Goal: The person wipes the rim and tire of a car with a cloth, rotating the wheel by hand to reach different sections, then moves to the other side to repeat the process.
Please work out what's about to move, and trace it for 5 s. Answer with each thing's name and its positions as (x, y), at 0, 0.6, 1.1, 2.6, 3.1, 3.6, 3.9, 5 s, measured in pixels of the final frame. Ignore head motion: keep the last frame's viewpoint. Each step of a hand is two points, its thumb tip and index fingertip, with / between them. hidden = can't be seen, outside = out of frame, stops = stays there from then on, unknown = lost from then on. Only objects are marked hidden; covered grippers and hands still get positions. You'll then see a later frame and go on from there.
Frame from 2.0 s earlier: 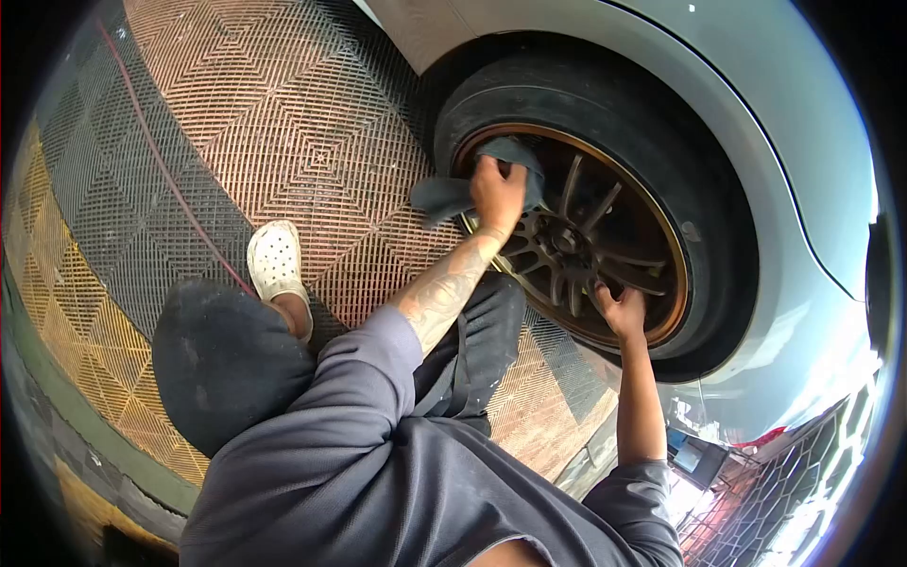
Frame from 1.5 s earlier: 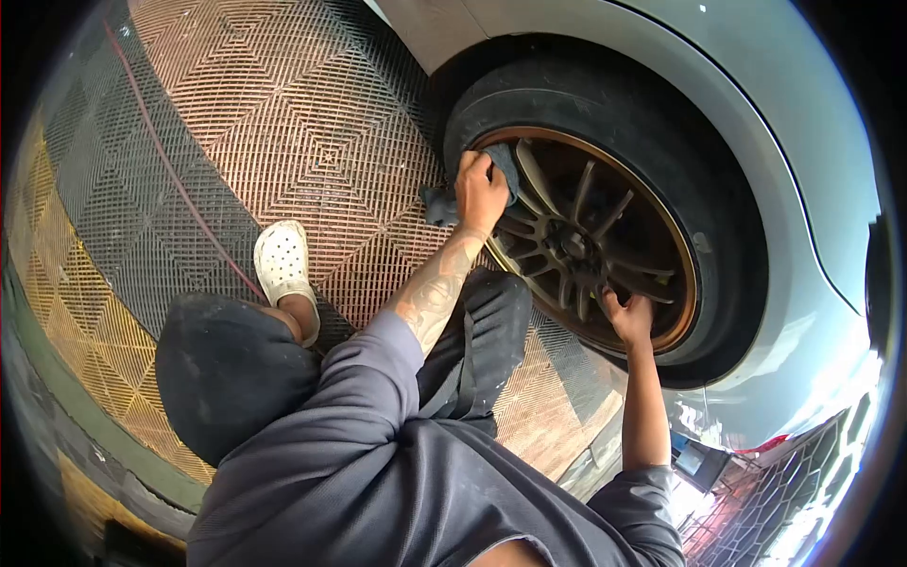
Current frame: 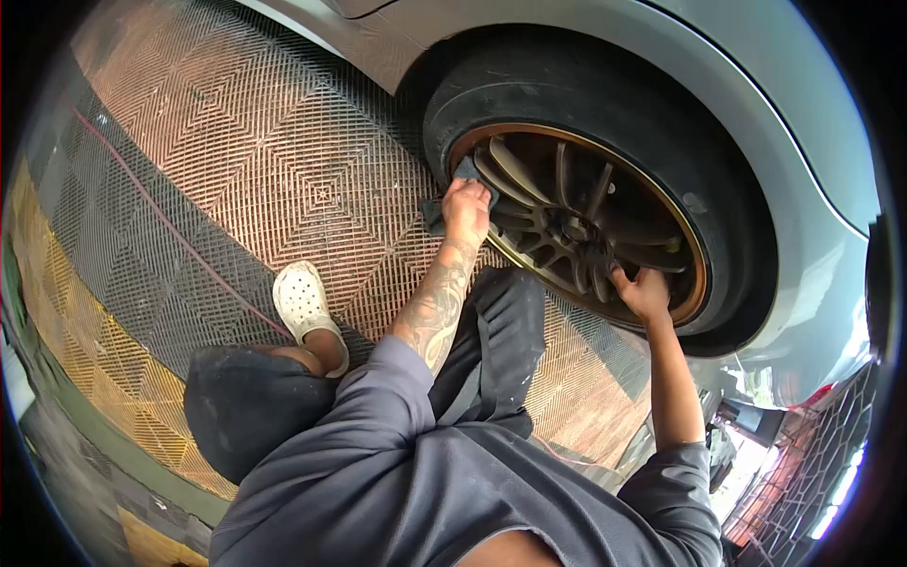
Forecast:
dark grey cloth: (456, 191) (465, 192) (438, 195) (482, 179) (458, 174) (467, 184) (449, 182) (437, 191)
left hand: (476, 177)/(471, 174) (471, 172)/(477, 173) (487, 170)/(483, 169) (483, 157)/(484, 162) (486, 159)/(489, 152) (495, 165)/(492, 162) (486, 165)/(481, 144) (493, 151)/(488, 146)

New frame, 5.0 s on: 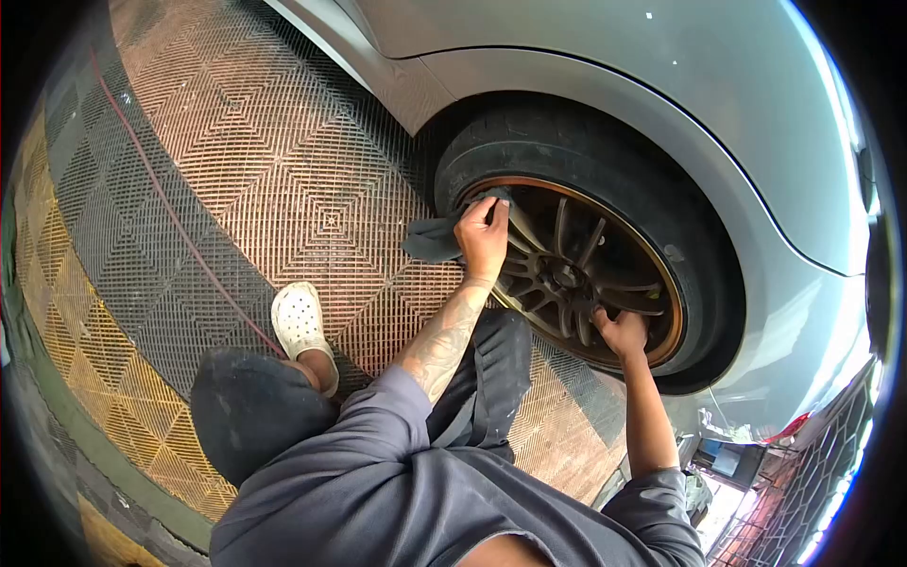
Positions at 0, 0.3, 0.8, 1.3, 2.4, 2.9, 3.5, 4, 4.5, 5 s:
dark grey cloth: (446, 231) (447, 234) (448, 236) (459, 230) (454, 217) (441, 253) (446, 245) (448, 251) stops
left hand: (501, 199)/(496, 195) (499, 186)/(495, 183) (489, 191)/(496, 191) (553, 201)/(555, 190) (460, 214)/(471, 206) (448, 249)/(455, 244) (467, 244)/(470, 240) (478, 267)/(475, 265) (470, 260)/(467, 256) (481, 266)/(478, 256)

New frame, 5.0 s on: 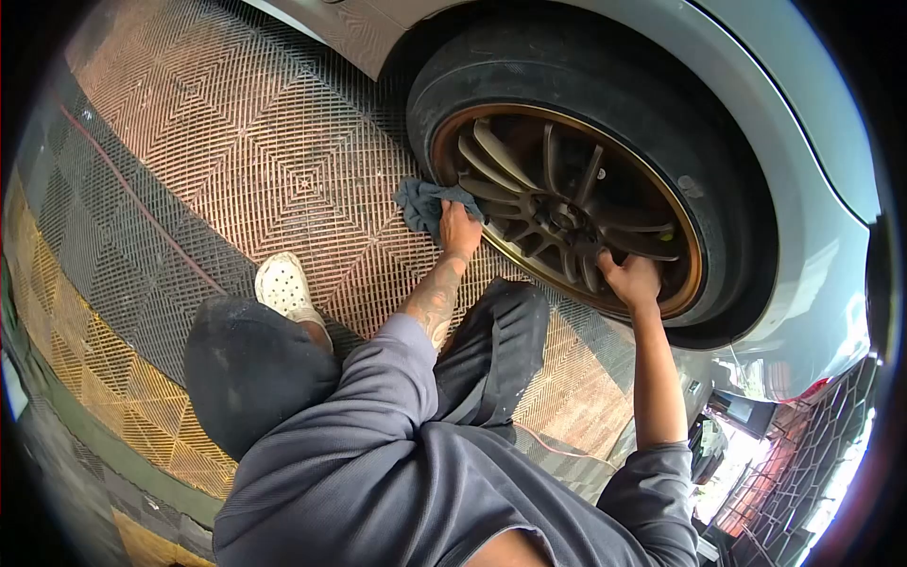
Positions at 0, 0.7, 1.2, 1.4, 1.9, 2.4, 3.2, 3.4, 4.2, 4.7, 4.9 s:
dark grey cloth: (431, 204) (439, 213) (445, 228) (441, 220) (451, 232) (455, 239) (449, 233) (451, 235) (471, 255) (513, 284) (533, 287)
left hand: (471, 211)/(466, 201) (454, 229)/(454, 216) (474, 260)/(470, 244) (478, 243)/(474, 229) (499, 258)/(490, 244) (499, 252)/(500, 239) (505, 241)/(506, 230) (492, 260)/(492, 243) (527, 284)/(529, 267) (561, 303)/(566, 282) (568, 294)/(570, 277)

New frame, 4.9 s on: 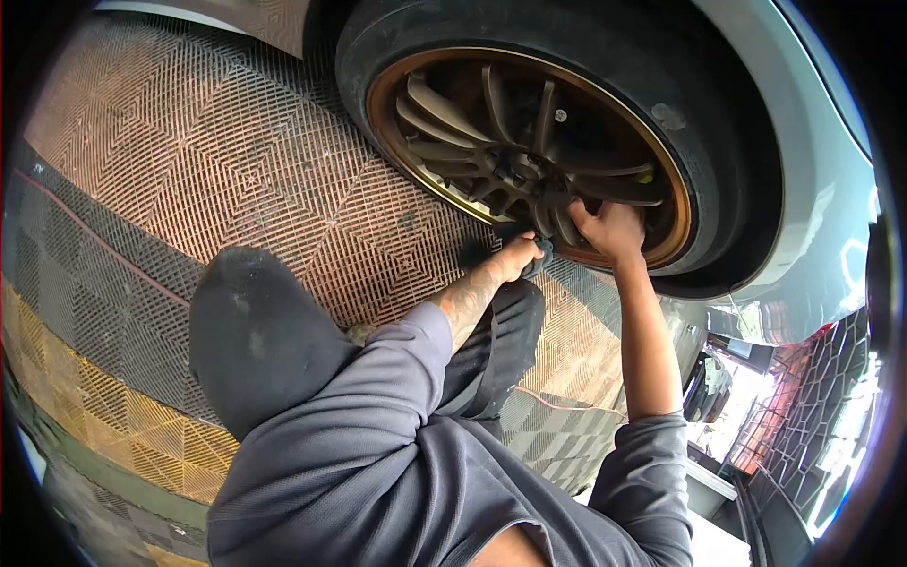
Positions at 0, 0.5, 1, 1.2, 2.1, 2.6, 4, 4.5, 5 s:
dark grey cloth: (507, 247) (486, 228) (517, 233) (520, 291) (494, 225) (476, 230) (442, 192) (454, 190) (433, 182)
car wheel with bronze rim: (524, 167) (545, 176) (591, 200) (591, 200) (588, 207) (584, 210) (586, 208) (577, 204) (578, 200)
left hand: (546, 250)/(547, 232) (493, 229)/(496, 202) (545, 333)/(567, 320) (634, 298)/(664, 294) (711, 184)/(734, 227) (715, 191)/(733, 225) (706, 183)/(727, 215) stops
right hand: (574, 198)/(591, 182) (581, 195)/(592, 187) (495, 272)/(494, 252) (531, 279)/(519, 250) (500, 210)/(496, 203) (497, 223)/(498, 227) (470, 183)/(463, 179) (476, 181)/(479, 172) (451, 175)/(440, 164)

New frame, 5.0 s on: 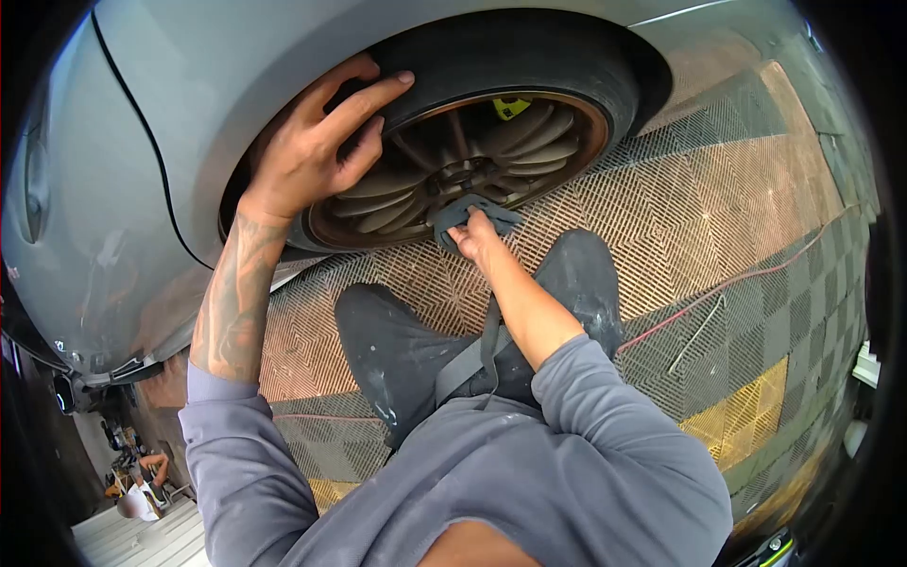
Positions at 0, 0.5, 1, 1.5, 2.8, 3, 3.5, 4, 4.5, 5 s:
dark grey cloth: (471, 218) (470, 218) (449, 219) (442, 217) (426, 221) (434, 211) (461, 223) (476, 221) (506, 217) (480, 231)
car wheel with bronze rim: (461, 173) (460, 172) (461, 172) (460, 172) (459, 175) (459, 175) (441, 179) (445, 177) (436, 176) (448, 173)
left hand: (370, 116)/(406, 78) (368, 116)/(411, 79) (369, 114)/(410, 78) (369, 114)/(408, 77) (374, 111)/(409, 76) (372, 112)/(405, 77) (362, 120)/(396, 81) (358, 119)/(389, 80) (351, 121)/(382, 86) (356, 121)/(391, 82)
right hand: (473, 202)/(462, 203) (463, 198)/(456, 194) (447, 203)/(442, 196) (422, 204)/(422, 205) (386, 212)/(400, 195) (413, 206)/(415, 209) (448, 216)/(468, 223) (473, 213)/(479, 204) (497, 221)/(511, 218) (453, 240)/(463, 251)

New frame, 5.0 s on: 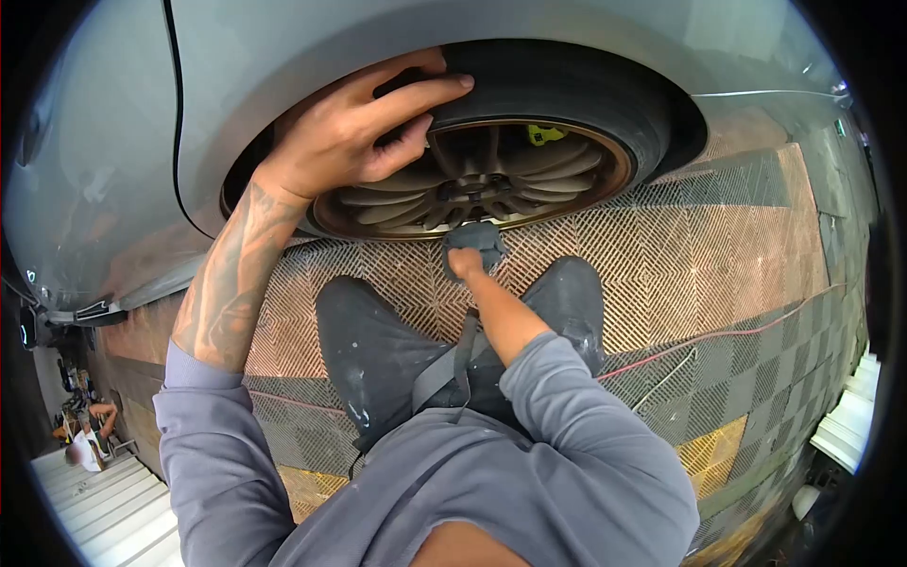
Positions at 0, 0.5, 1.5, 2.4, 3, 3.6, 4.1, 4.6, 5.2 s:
dark grey cloth: (475, 242) (478, 236) (533, 241) (568, 223) (563, 226) (550, 229) (614, 215) (588, 219) (604, 163)
car wheel with bronze rim: (473, 186) (475, 195) (467, 220) (492, 233) (495, 235) (493, 217) (498, 221) (498, 225) (431, 242)
left hand: (409, 113)/(463, 84) (407, 108)/(457, 81) (397, 119)/(454, 87) (403, 119)/(459, 88) (407, 121)/(462, 89) (407, 114)/(458, 82) (405, 115)/(457, 82) (407, 116)/(460, 85) (376, 106)/(421, 48)
right hand: (447, 246)/(454, 259) (479, 232)/(477, 229) (561, 219)/(556, 220) (588, 193)/(580, 201) (557, 227)/(560, 231) (549, 210)/(558, 221) (615, 199)/(620, 205) (652, 188)/(634, 191) (601, 132)/(611, 122)

